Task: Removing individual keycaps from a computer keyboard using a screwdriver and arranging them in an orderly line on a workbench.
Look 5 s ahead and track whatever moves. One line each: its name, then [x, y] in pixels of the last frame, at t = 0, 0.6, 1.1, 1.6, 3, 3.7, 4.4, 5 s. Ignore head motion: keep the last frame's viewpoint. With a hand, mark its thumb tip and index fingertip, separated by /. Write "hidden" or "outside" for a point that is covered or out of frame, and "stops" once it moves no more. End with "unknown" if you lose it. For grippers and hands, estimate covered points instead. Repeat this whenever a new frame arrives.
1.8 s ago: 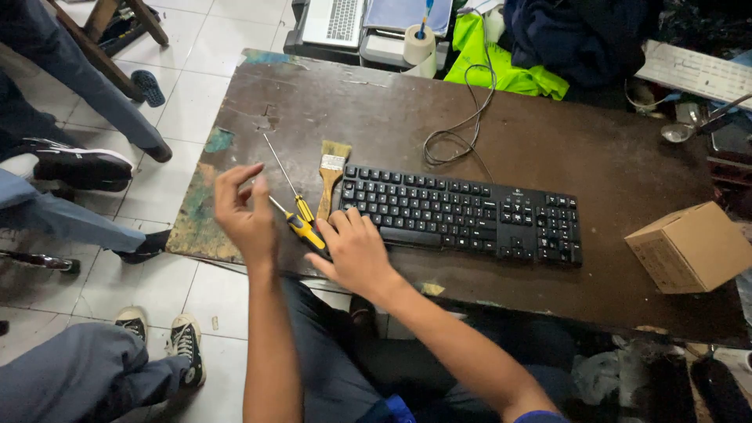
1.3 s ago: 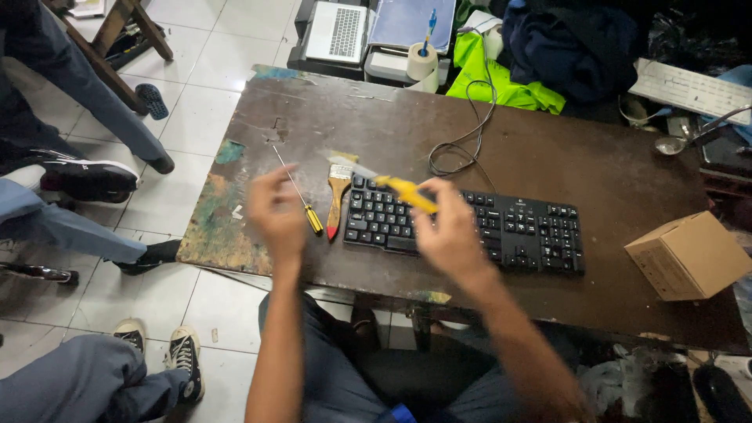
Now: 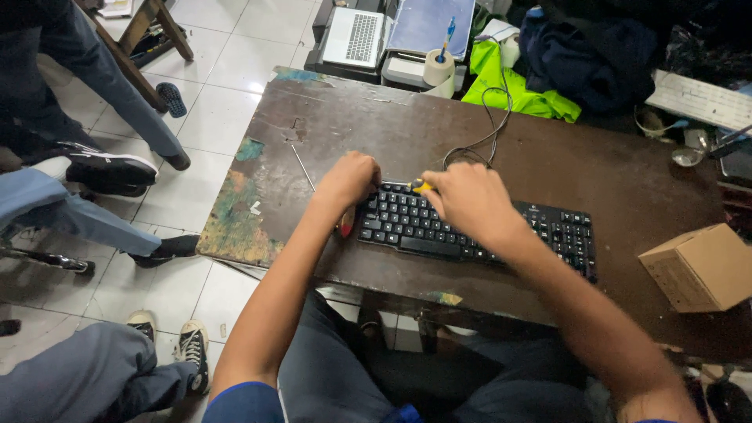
large yellow and black flathead screwdriver: [418, 186] [438, 187] [437, 186] [442, 183] [433, 205] [429, 180] [458, 189] [462, 185]
black keycap: hidden hidden hidden hidden hidden [386, 189] [381, 140] [383, 142]
left hand: [373, 189]/[376, 184] [370, 146]/[369, 140] [373, 142]/[372, 131] [383, 190]/[385, 180] [389, 192]/[387, 187] [387, 193]/[385, 186] [385, 143]/[384, 138] [389, 134]/[387, 131]
right hand: [428, 192]/[423, 182] [450, 199]/[449, 182] [449, 200]/[448, 183] [461, 190]/[454, 177] [444, 215]/[445, 203] [440, 191]/[433, 183] [475, 199]/[470, 185] [475, 195]/[471, 181]

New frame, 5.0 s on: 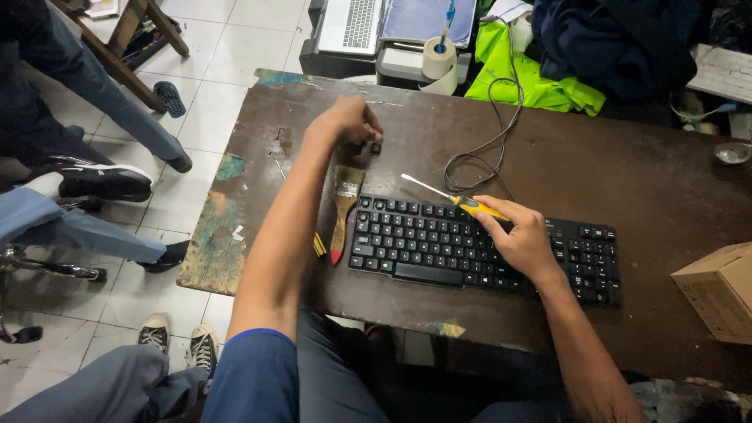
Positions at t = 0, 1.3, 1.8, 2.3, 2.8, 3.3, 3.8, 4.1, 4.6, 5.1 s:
left hand: [381, 139]/[379, 135] [366, 151]/[371, 136] [371, 146]/[370, 136] [370, 156]/[371, 141] [367, 152]/[369, 140] [353, 155]/[353, 133] [363, 146]/[360, 132] [361, 140]/[358, 131] [340, 153]/[346, 136] [348, 143]/[354, 130]

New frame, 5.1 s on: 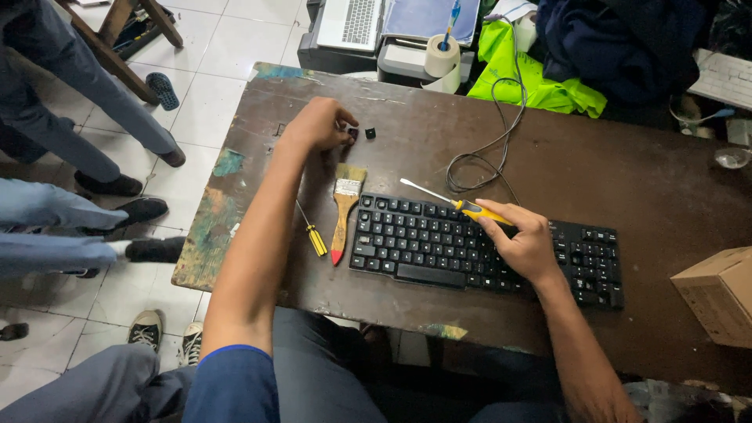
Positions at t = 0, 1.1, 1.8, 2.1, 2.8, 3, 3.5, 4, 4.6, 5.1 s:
large yellow and black flathead screwdriver: [462, 206] [462, 206] [463, 206] [463, 206] [465, 207] [460, 217] [434, 221] [488, 202] stops
black keycap: hidden hidden hidden hidden hidden hidden hidden [377, 161] [390, 166] [378, 128]
left hand: [349, 141]/[355, 128] [373, 128]/[376, 127] [359, 146]/[368, 131] [357, 143]/[367, 129] [394, 213]/[395, 198] [390, 212]/[394, 196] [393, 213]/[394, 203] [377, 159]/[377, 155] [388, 177]/[390, 167] [373, 140]/[380, 126]
right hand: [479, 217]/[474, 201] [479, 218]/[475, 201] [480, 218]/[475, 201] [480, 217]/[475, 201] [480, 219]/[478, 203] [478, 228]/[475, 212] [448, 234]/[444, 219] [501, 219]/[504, 200] stops

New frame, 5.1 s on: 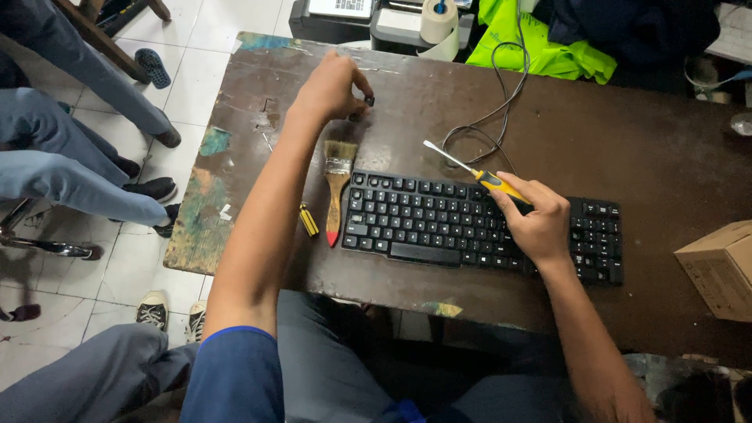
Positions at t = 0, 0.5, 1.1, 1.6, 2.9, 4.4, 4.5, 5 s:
large yellow and black flathead screwdriver: [481, 176] [480, 175] [480, 177] [432, 192] [496, 173] stops
thin screwdriver with striped yellow handle: [302, 207] [302, 207] [302, 207] [270, 185] [227, 197] stops
wooden paintbrush with red tip: [336, 187] [336, 187] [336, 187] [319, 192] [255, 195] stops
black keycap: hidden hidden hidden hidden [399, 181] [393, 129] [390, 118] [387, 110]
left hand: [364, 113]/[371, 97] [361, 122]/[369, 105] [340, 158]/[332, 135] [339, 208]/[335, 180] [400, 189]/[401, 180] [396, 160]/[389, 132] [395, 149]/[387, 120] [396, 144]/[395, 104]
right hand: [495, 192]/[499, 173] [496, 192]/[500, 172] [492, 192]/[495, 173] [450, 211]/[454, 190] [510, 189]/[515, 172] stops

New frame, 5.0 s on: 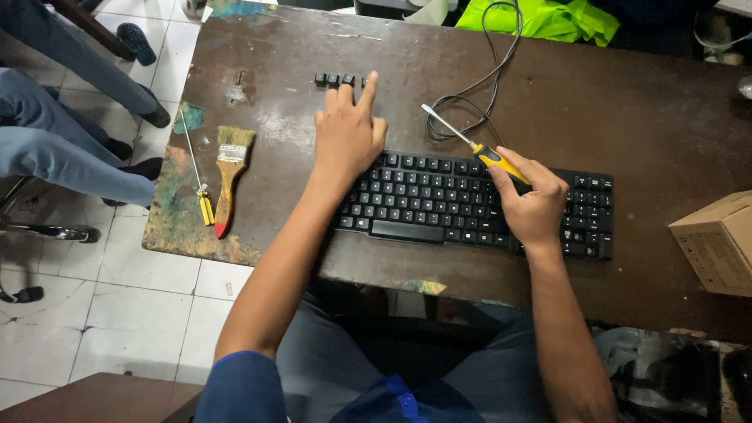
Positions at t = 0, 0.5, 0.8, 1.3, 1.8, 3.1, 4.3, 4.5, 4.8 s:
large yellow and black flathead screwdriver: [478, 149] [479, 150] [478, 151] [478, 150] [478, 151] [479, 151] [524, 124] [510, 121] [509, 124]
black keycap: hidden hidden [395, 160] [376, 124] [378, 120] [386, 82] stops
left hand: [375, 120]/[372, 75] [393, 166]/[390, 156] [398, 165]/[389, 157] [376, 120]/[374, 113] [377, 101]/[379, 90] [376, 116]/[385, 79] [396, 172]/[405, 150] [394, 179]/[402, 155] [405, 176]/[407, 158]
right hand: [492, 167]/[500, 148] [490, 169]/[495, 149] [490, 168]/[496, 149] [488, 167]/[496, 150] [489, 169]/[496, 151] [490, 168]/[496, 151] [534, 141]/[545, 125] [517, 139]/[528, 123] [517, 139]/[525, 124]

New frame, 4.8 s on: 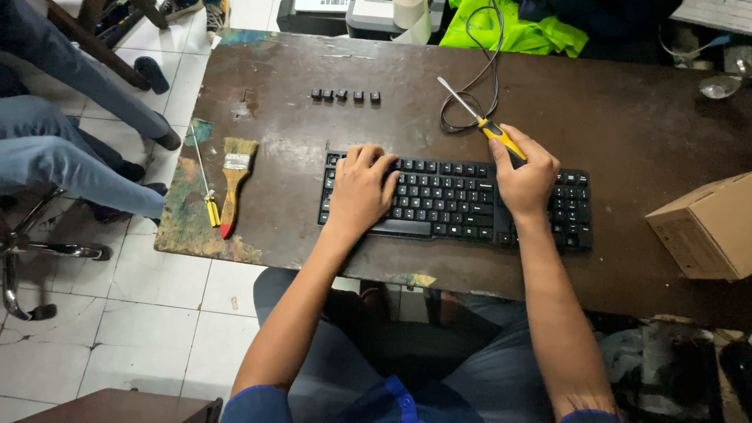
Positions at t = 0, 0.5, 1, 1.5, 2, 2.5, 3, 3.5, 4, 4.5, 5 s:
black keycap: [397, 163] [395, 138] [397, 140] [397, 137] [400, 100] stops
left hand: [394, 175]/[395, 159] [397, 138]/[394, 136] [394, 135]/[395, 129] [396, 157]/[396, 139] [401, 132]/[398, 103] [401, 131]/[398, 97] [402, 128]/[395, 93] [405, 130]/[399, 93] [399, 127]/[394, 88] [402, 174]/[407, 164] [412, 153]/[411, 152]

